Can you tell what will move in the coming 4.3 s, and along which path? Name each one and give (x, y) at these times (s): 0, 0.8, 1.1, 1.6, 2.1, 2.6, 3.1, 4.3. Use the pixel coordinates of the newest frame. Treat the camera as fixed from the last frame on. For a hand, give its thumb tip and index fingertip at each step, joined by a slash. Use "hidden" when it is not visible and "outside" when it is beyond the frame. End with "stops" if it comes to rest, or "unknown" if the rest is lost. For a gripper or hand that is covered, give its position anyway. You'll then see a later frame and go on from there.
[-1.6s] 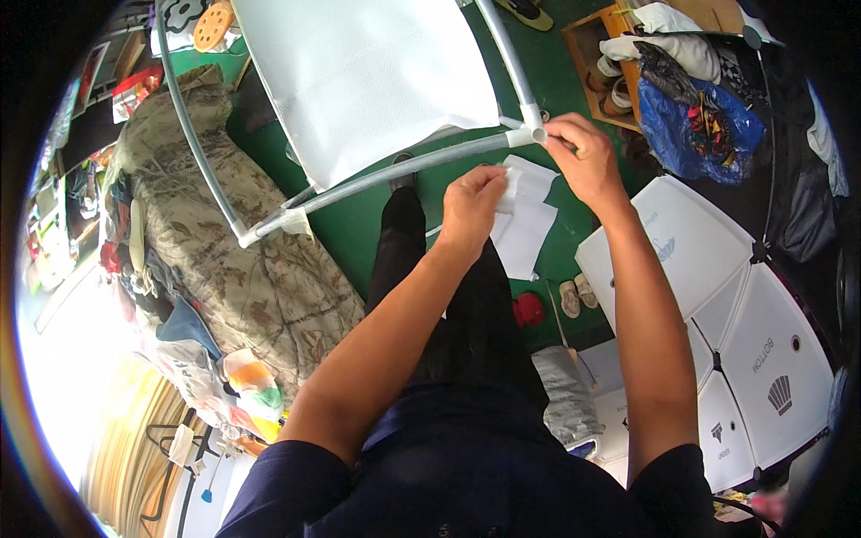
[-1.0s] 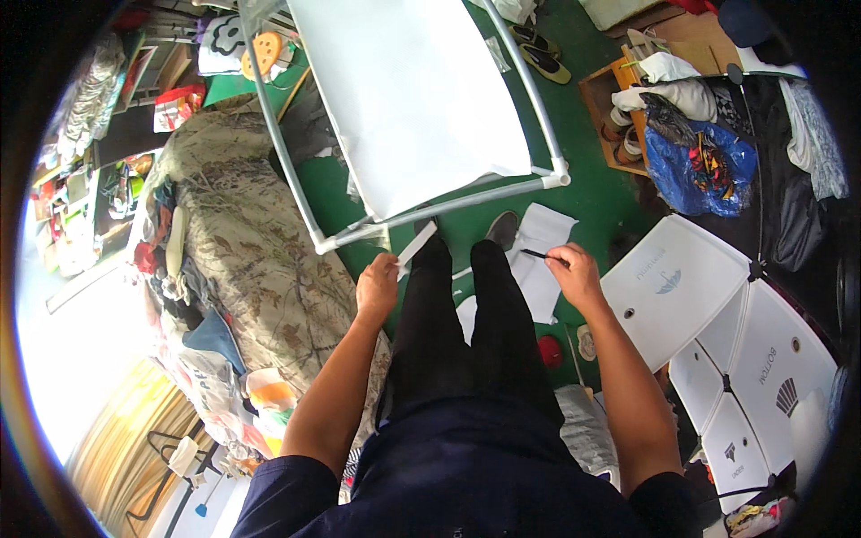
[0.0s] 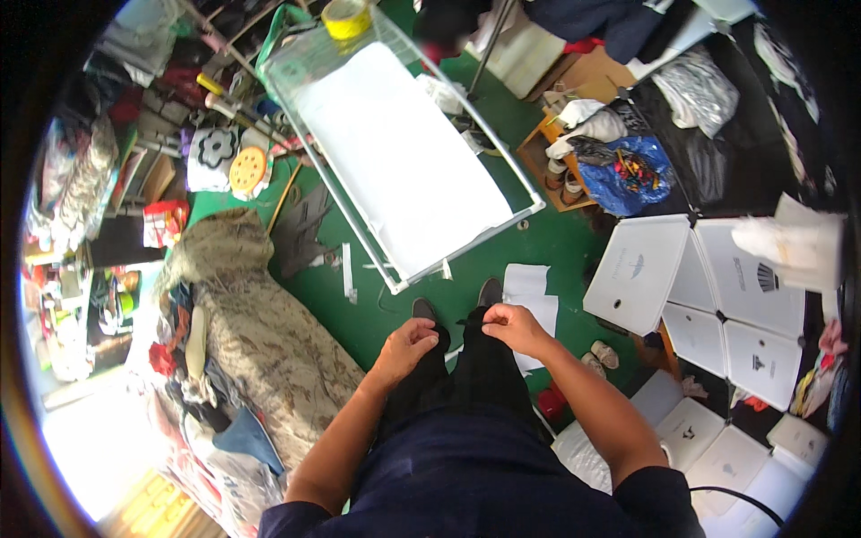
black knife blade: (474, 321) (477, 302) (485, 299) (488, 285) (466, 259) (443, 242) (446, 271) (446, 271)
left hand: (433, 339)/(432, 326) (399, 353)/(399, 342) (394, 359)/(394, 349) (400, 318)/(388, 304) (400, 295)/(391, 284) (392, 280)/(388, 281) (397, 276)/(389, 280) (445, 270)/(443, 262)
right hand: (484, 329)/(485, 323) (482, 315)/(479, 309) (489, 308)/(486, 298) (492, 296)/(491, 286) (468, 259)/(468, 252) (446, 241)/(449, 237) (461, 280)/(460, 288) (458, 246)/(457, 242)

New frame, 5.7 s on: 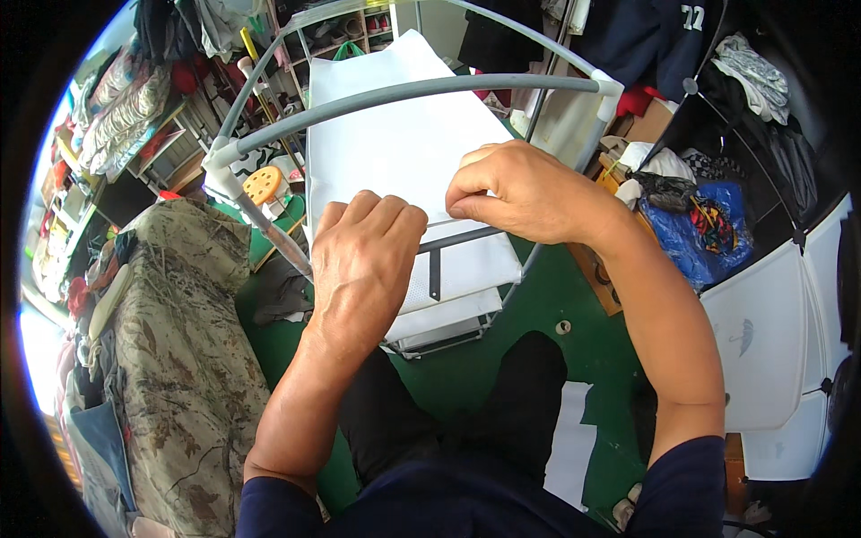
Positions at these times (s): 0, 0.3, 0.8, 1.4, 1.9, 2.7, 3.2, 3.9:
left hand: (407, 233)/(413, 230) (410, 231)/(413, 228) (408, 229)/(412, 227) (410, 271)/(414, 239) (379, 288)/(388, 265) (328, 291)/(311, 269) (312, 283)/(315, 276) (316, 305)/(323, 284)
right hand: (461, 209)/(463, 207) (459, 217)/(463, 217) (458, 231)/(445, 211) (469, 219)/(471, 222) (477, 238)/(471, 230) (478, 237)/(473, 231) (482, 237)/(480, 230) (484, 244)/(494, 252)

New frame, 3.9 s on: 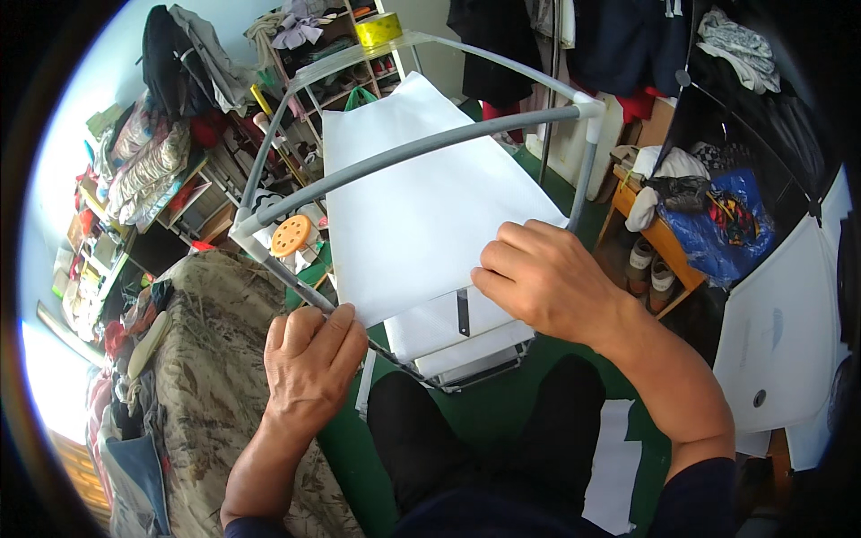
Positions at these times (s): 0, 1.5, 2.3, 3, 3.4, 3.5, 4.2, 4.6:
white textured liner sheet: (425, 186) (392, 190) (390, 195) (417, 194) stops
left hand: (350, 346)/(354, 327) (290, 324)/(288, 320) (355, 235)/(355, 258) (343, 239)/(339, 263) (331, 251)/(333, 264) (322, 274)/(332, 264) (322, 286)/(325, 283) (322, 283)/(326, 280)
right hand: (500, 278)/(510, 283) (489, 289)/(480, 275) stops

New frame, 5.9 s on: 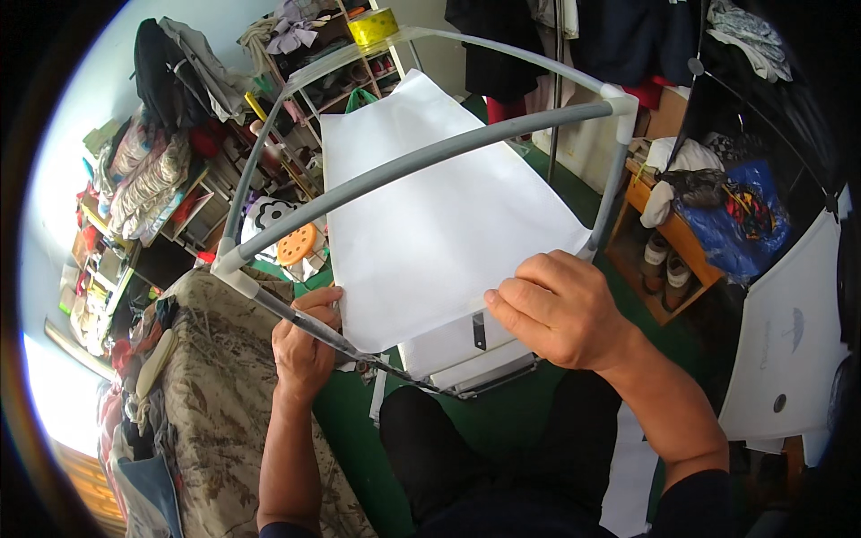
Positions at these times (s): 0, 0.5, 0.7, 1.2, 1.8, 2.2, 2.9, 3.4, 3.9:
left hand: (330, 314)/(330, 318) (328, 313)/(329, 319) (331, 312)/(327, 320) (328, 315)/(327, 320) (333, 320)/(330, 319) (321, 378)/(318, 382) (470, 352)/(473, 336) (470, 360)/(472, 341) (465, 363)/(469, 344)
right hand: (506, 302)/(504, 298) (502, 303)/(501, 302) (502, 300)/(510, 306) (500, 304)/(506, 308) (499, 302)/(499, 304) (496, 298)/(508, 306) (496, 301)/(504, 303) (521, 318)/(525, 300) (483, 316)/(474, 319)

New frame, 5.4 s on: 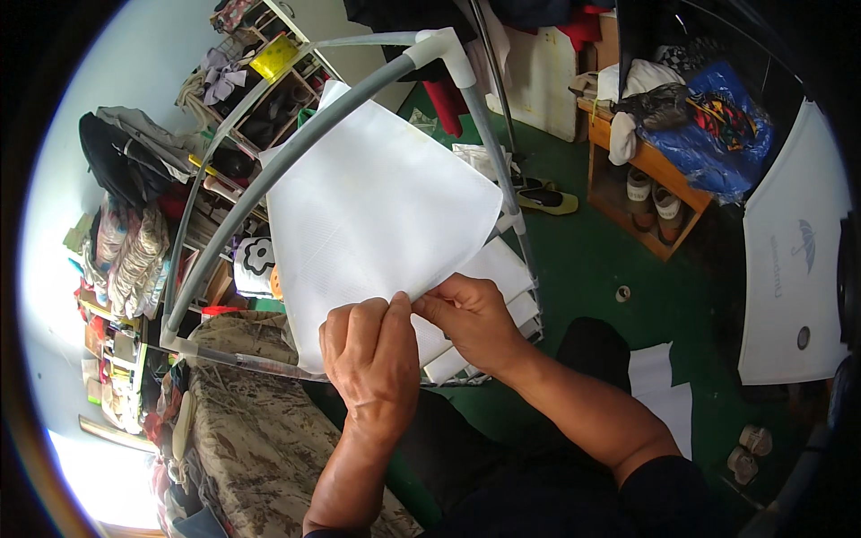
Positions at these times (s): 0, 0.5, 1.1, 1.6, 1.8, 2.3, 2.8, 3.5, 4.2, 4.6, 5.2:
white textured liner sheet: (369, 215) (371, 218) (369, 218) (372, 215) (375, 213) (366, 212) (368, 201) (344, 183) (334, 172) stops
left hand: (400, 315)/(400, 295) (398, 315)/(405, 302) (397, 320)/(402, 307) (410, 344)/(406, 324) (422, 364)/(416, 353) (440, 418)/(434, 410) (445, 418)/(439, 414) (440, 457)/(436, 454) (342, 462)/(349, 465) (293, 349)/(307, 354) (317, 317)/(326, 325)
right hand: (413, 301)/(404, 297) (409, 295)/(402, 290) (416, 302)/(412, 305) (413, 304)/(409, 302) (423, 298)/(423, 304) (432, 291)/(432, 300) (465, 279)/(462, 283) (494, 302)/(488, 297) (663, 304)/(664, 320) (558, 129)/(562, 147) (456, 131)/(476, 138)

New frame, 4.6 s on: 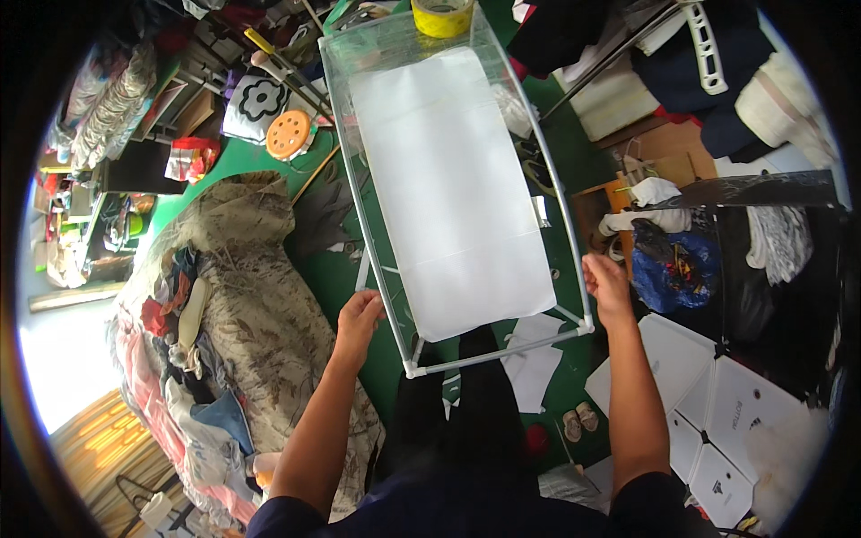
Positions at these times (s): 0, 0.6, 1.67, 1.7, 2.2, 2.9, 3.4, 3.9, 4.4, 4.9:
left hand: (379, 298)/(383, 298) (397, 277)/(396, 277) (386, 230)/(382, 235) (383, 223)/(379, 227) (366, 158)/(369, 167) (356, 156)/(365, 161) (350, 160)/(360, 163) (352, 159)/(358, 160) (354, 159)/(360, 161) (355, 160)/(365, 161)
right hand: (589, 258)/(584, 261) (543, 212)/(548, 208) (541, 209)/(539, 215) (541, 209)/(540, 215) (543, 208)/(539, 212) (544, 204)/(540, 211) (543, 204)/(539, 213) (543, 205)/(539, 212) (540, 204)/(535, 213) (532, 208)/(525, 212)

